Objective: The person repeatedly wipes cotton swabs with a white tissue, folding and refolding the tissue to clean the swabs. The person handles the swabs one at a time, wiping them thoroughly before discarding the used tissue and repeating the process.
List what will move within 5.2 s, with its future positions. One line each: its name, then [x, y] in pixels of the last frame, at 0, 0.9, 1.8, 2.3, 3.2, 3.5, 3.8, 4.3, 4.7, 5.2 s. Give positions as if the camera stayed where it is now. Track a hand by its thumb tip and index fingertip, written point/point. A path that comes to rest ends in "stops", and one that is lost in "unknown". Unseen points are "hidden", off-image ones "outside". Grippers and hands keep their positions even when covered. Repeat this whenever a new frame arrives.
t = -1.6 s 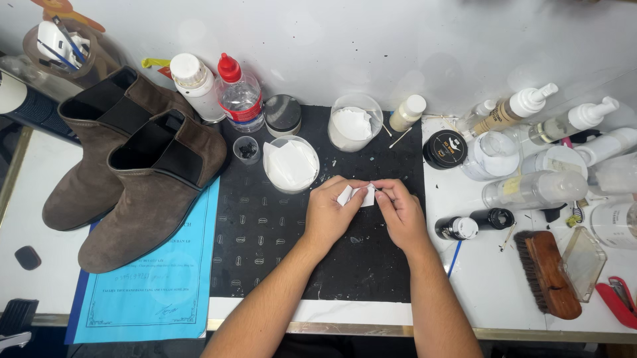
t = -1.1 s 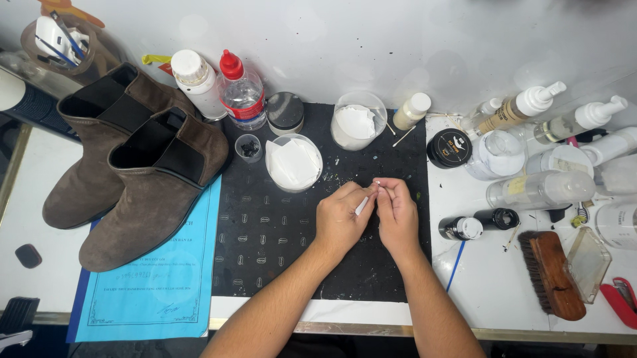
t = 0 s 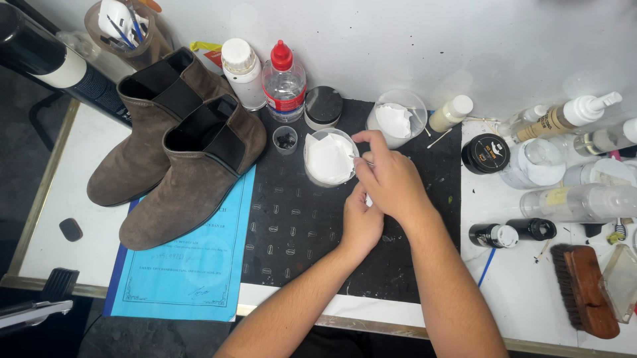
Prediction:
cotton swab: [366, 162] [422, 202] [419, 197] [417, 195] [430, 183] [371, 170] [395, 180] [425, 193] [425, 193] [432, 196]
white tissue: [369, 200] [396, 202] [394, 199] [393, 198] [383, 200] [387, 200] [391, 201] [397, 202] [397, 200] [389, 208]
left hand: [386, 192]/[386, 179] [411, 206]/[406, 201] [408, 197]/[403, 192] [408, 196]/[402, 191] [408, 205]/[391, 187] [389, 193]/[390, 183] [389, 198]/[387, 193] [407, 195]/[403, 188] [411, 202]/[400, 190] [400, 198]/[401, 191]
right hand: [361, 162]/[361, 145] [419, 204]/[416, 184] [416, 201]/[412, 192] [416, 198]/[410, 191] [429, 186]/[425, 179] [369, 173]/[363, 166] [355, 178]/[346, 160] [423, 200]/[419, 187] [425, 196]/[417, 188] [435, 198]/[432, 178]

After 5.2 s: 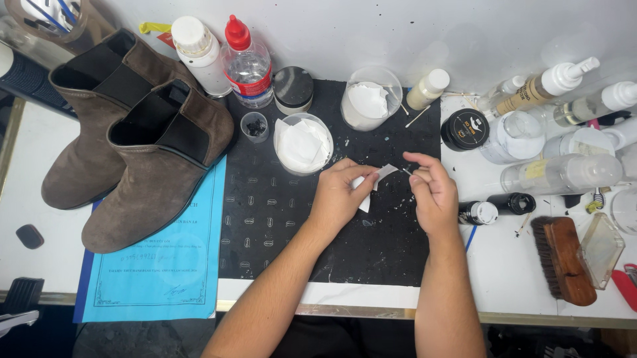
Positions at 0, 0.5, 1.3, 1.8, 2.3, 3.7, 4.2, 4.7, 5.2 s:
cotton swab: [409, 173] [395, 175] [385, 168] [395, 160] hidden [393, 174] [388, 174] [384, 158] [385, 174]
white tissue: [365, 189] [361, 188] [362, 186] [355, 183] hidden [372, 181] [375, 181] [372, 178] [368, 175]
left hand: [376, 177]/[376, 169] [376, 179]/[373, 171] [381, 178]/[378, 173] [376, 173]/[369, 161] [367, 180]/[357, 172] [378, 173]/[377, 167] [380, 179]/[380, 173] [365, 168]/[364, 154] [363, 171]/[365, 157]
right hand: [412, 175]/[409, 153] [396, 178]/[389, 168] [388, 169]/[385, 163] [396, 164]/[392, 154] [320, 165]/[312, 149] [395, 178]/[386, 170] [388, 176]/[381, 168] [382, 164]/[377, 153] [332, 161]/[316, 142]

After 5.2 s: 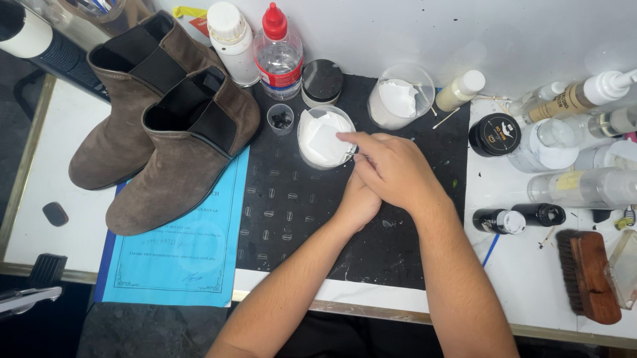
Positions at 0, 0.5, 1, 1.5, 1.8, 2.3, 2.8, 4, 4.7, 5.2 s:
cotton swab: [412, 174] [410, 188] [418, 180] [421, 178] [418, 177] [415, 172] [407, 172] [359, 184] [359, 184] [371, 186]
white tissue: [393, 175] [390, 172] [398, 172] [398, 179] [400, 180] [409, 176] [377, 154] hidden hidden hidden
left hand: [387, 170]/[390, 156] [391, 173]/[386, 145] [402, 172]/[392, 149] [404, 177]/[405, 166] [405, 176]/[406, 166] [409, 185]/[415, 169] [367, 159]/[366, 150] [312, 124]/[316, 113] [324, 143]/[323, 130] [319, 143]/[320, 134]
right hand: [360, 159]/[344, 138] [418, 191]/[414, 177] [420, 182]/[415, 176] [420, 182]/[413, 171] [418, 179]/[412, 171] [417, 174]/[410, 167] [402, 177]/[401, 170] [385, 187]/[392, 189] [371, 192]/[369, 176] [374, 187]/[378, 184]

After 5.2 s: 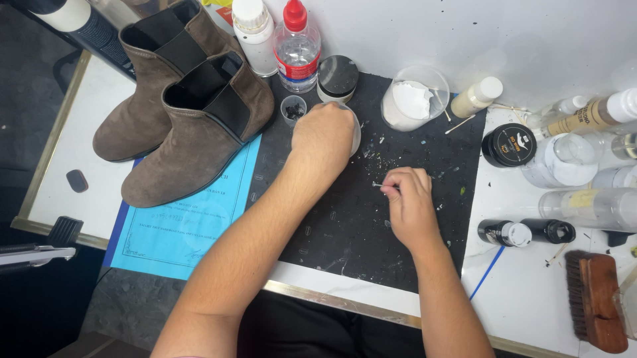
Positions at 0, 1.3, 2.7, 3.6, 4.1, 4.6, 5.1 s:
cotton swab: [381, 186] [456, 166] [444, 191] [429, 174] [426, 176] [431, 172] [424, 169]
stack of white tissue squares: [410, 100] hidden [399, 171] [400, 172] [399, 173] [398, 175] [409, 185]
left hand: [334, 138]/[336, 129] [429, 96]/[429, 91] [419, 178]/[414, 172] [415, 167]/[412, 164] [415, 169]/[413, 166] [416, 175]/[414, 167] [419, 182]/[418, 176]
right hand: [383, 187]/[388, 185] [457, 166]/[470, 161] [423, 183]/[423, 181] [431, 180]/[429, 162] [424, 180]/[418, 171] [430, 173]/[424, 165] [426, 170]/[421, 165]

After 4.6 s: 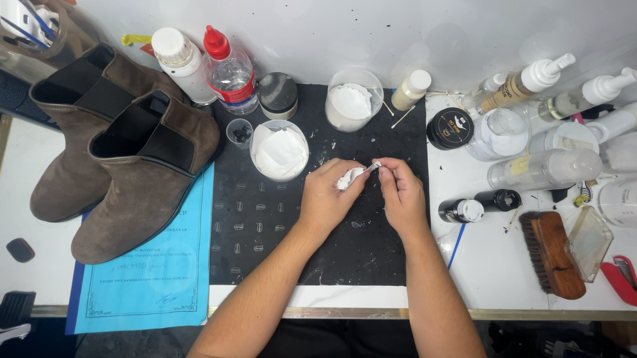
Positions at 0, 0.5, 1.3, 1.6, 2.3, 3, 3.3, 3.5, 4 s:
cotton swab: [382, 167] [376, 165] [355, 165] [366, 168] [386, 173] [394, 171] [403, 174] stops
stack of white tissue squares: [349, 178] [362, 186] [343, 186] [365, 164] [353, 167] [355, 169] [347, 171] [345, 174] [339, 171]
left hand: [366, 175]/[363, 168] [371, 181]/[368, 176] [353, 162]/[364, 165] [353, 172]/[360, 164] [363, 171]/[357, 162] [358, 169]/[358, 168] [351, 166]/[360, 161] [344, 173]/[364, 160] [365, 170]/[355, 169]
right hand: [381, 169]/[375, 162] [377, 166]/[372, 162] [344, 161]/[344, 156] [288, 137]/[290, 129] [374, 172]/[373, 165] [381, 165]/[383, 173] [387, 169]/[390, 175] [380, 177]/[385, 181] [397, 178]/[390, 159]

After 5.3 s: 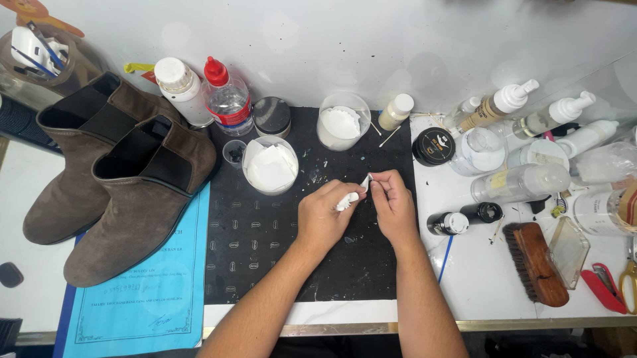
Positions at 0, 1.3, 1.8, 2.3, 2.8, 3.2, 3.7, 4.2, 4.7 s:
cotton swab: [375, 180] hidden [370, 194] [387, 202] [381, 192] [379, 191] [378, 190] [372, 189] [374, 173]
stack of white tissue squares: [347, 201] hidden [336, 184] [331, 182] [336, 187] [336, 188] [337, 193] [353, 207] [329, 188]
white tissue square: [365, 183] [271, 161] hidden hidden hidden hidden hidden hidden hidden
white tissue square: hidden hidden hidden [363, 199] [358, 194] [360, 195] [362, 197] [366, 190] [356, 175]
left hand: [361, 197]/[362, 190] [326, 177]/[334, 175] [347, 180]/[343, 169] [333, 177]/[340, 171] [351, 182]/[348, 181] [355, 184]/[352, 183] [359, 188]/[352, 182] [370, 204]/[365, 195] [342, 182]/[344, 182]
right hand: [374, 184]/[371, 179] [284, 180]/[280, 166] [368, 200]/[373, 187] [373, 202]/[373, 199] [383, 194]/[375, 178] [377, 193]/[371, 190] [376, 193]/[371, 191] [371, 189]/[367, 187] [372, 176]/[370, 170]

